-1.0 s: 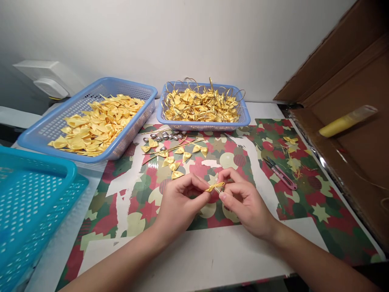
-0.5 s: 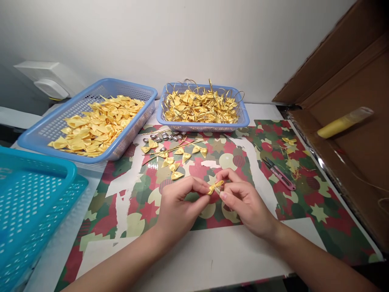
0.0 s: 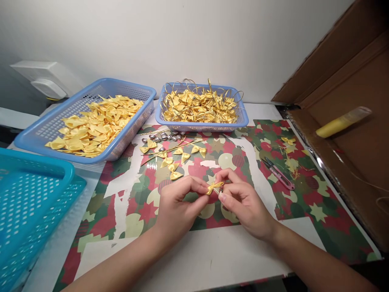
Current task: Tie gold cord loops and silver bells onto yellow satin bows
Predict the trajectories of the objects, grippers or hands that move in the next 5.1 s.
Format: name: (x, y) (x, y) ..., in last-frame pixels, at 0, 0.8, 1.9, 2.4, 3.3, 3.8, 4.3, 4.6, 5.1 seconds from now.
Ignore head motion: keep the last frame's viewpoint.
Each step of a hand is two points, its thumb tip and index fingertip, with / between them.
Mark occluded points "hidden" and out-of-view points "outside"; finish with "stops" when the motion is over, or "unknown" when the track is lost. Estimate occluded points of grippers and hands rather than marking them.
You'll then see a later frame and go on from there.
yellow satin bow: (215, 187) (214, 187) (214, 187) (214, 188) (212, 185) (209, 181) (206, 178) (210, 182) (212, 185)
needle with thread: (218, 192) (217, 192) hidden hidden hidden hidden (216, 181) hidden hidden
left hand: (205, 194)/(206, 199) (204, 192)/(206, 199) (207, 192)/(208, 195) (207, 194)/(208, 199) (205, 193)/(207, 197) (200, 189)/(203, 192) (202, 184)/(201, 188) (202, 188)/(204, 192) (204, 190)/(206, 198)
right hand: (220, 194)/(235, 212) (219, 194)/(233, 212) (218, 190)/(230, 209) (217, 193)/(230, 212) (217, 190)/(221, 206) (215, 193)/(218, 207) (226, 183)/(220, 188) (220, 191)/(214, 196) (219, 191)/(217, 201)

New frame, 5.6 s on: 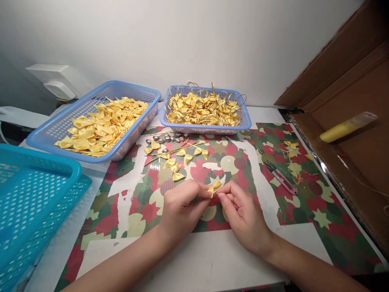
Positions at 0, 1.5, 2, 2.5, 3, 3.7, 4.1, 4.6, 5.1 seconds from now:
right hand: (221, 193)/(219, 204) (220, 193)/(217, 203) (219, 190)/(217, 200) (218, 191)/(215, 199) (217, 193)/(213, 201) stops

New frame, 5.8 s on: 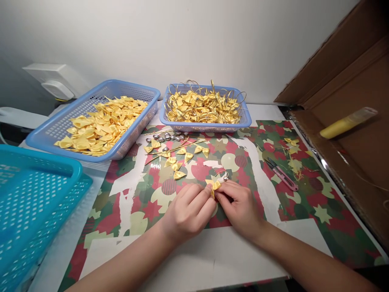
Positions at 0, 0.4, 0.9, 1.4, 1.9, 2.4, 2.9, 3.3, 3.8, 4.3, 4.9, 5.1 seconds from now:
yellow satin bow: (213, 187) (215, 186) (215, 186) (215, 191) (216, 195) (214, 190) (216, 191) (220, 195) (220, 195) (203, 180) (200, 158) (199, 159)
needle with thread: hidden hidden hidden hidden hidden hidden (217, 197) hidden hidden hidden (203, 148) (201, 146)
left hand: (211, 196)/(211, 207) (212, 194)/(211, 208) (211, 194)/(210, 207) (212, 195)/(211, 209) (213, 196)/(214, 208) (210, 191)/(211, 203) (212, 197)/(208, 198) (213, 199)/(212, 202) (216, 194)/(214, 208) (198, 180)/(197, 193) (191, 156)/(193, 168) (192, 156)/(194, 168)
right hand: (218, 190)/(215, 202) (218, 190)/(216, 203) (218, 191)/(215, 201) (227, 189)/(217, 195) (227, 192)/(215, 197) (223, 187)/(216, 194) (218, 208)/(221, 191) (220, 198)/(223, 198) (223, 183)/(223, 193) (206, 174)/(208, 180) (207, 138)/(207, 146) (199, 147)/(201, 146)

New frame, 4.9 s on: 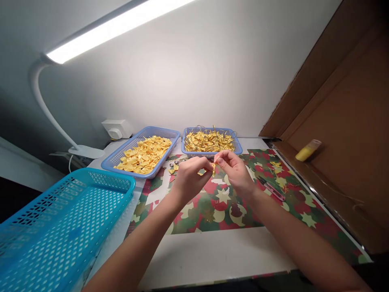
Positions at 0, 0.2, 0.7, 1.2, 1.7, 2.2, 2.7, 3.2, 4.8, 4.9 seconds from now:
yellow satin bow: (214, 168) (213, 169) (211, 172) (210, 180) (214, 186) (221, 194) (217, 189) (225, 208) hidden hidden
small silver bell: hidden hidden hidden hidden (213, 184) (220, 188) (220, 198) (221, 210) hidden hidden
needle with thread: (215, 162) (214, 162) (232, 144) (277, 100) (247, 148) (257, 145) (265, 143) (271, 141) (215, 131) (215, 131)
left hand: (209, 167)/(211, 173) (209, 168)/(211, 173) (204, 176)/(207, 180) (207, 182)/(206, 183) (218, 188)/(212, 184) (221, 187)/(220, 193) (224, 192)/(218, 193) (224, 215)/(227, 212) (231, 222)/(223, 225) (230, 220)/(224, 223)
right hand: (217, 157)/(217, 162) (213, 162)/(214, 162) (236, 138)/(237, 141) (272, 98)/(275, 110) (247, 147)/(247, 148) (221, 188)/(218, 186) (222, 193)/(221, 191) (263, 144)/(263, 145) (208, 134)/(207, 136) unknown

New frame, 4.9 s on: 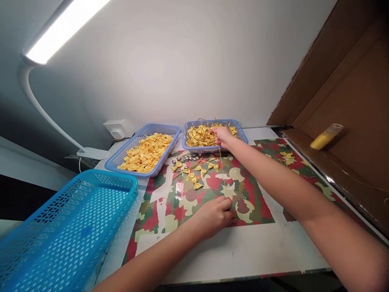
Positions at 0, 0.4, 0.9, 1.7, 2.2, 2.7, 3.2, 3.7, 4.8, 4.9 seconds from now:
gold cord piece: hidden hidden hidden (200, 163) (214, 167) (216, 185) (218, 196) stops
needle with thread: (216, 123) (216, 124) hidden hidden (215, 132) stops
left hand: (236, 217)/(230, 219) (208, 181)/(210, 178) (185, 165)/(186, 170) (185, 174)/(186, 180) (210, 174)/(208, 179) (217, 183)/(213, 186) (218, 189)/(216, 189) stops

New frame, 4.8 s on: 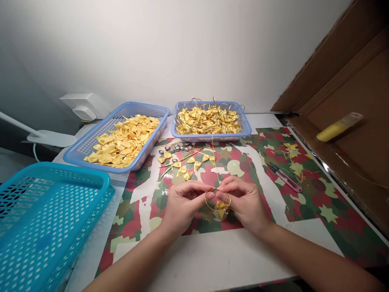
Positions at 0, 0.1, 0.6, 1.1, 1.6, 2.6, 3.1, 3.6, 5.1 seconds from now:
yellow satin bow: (222, 208) (222, 208) (222, 208) (222, 208) (222, 208) (222, 208) (224, 205) (222, 198) (223, 197)
gold cord piece: (218, 201) (217, 201) (215, 201) (219, 200) (218, 202) (222, 197) (231, 210) (230, 206) (234, 208)
left hand: (214, 193)/(212, 191) (213, 193)/(211, 191) (215, 192)/(215, 193) (215, 194)/(217, 193) (212, 194)/(215, 194) (219, 202)/(218, 196) (219, 206)/(220, 205) (219, 202)/(218, 198) (230, 204)/(227, 203)
right hand: (215, 193)/(219, 196) (215, 194)/(219, 196) (218, 196)/(217, 198) (219, 191)/(217, 200) (220, 194)/(217, 200) (226, 189)/(226, 198) (232, 203)/(235, 212) (229, 197)/(229, 205) (231, 196)/(232, 204)

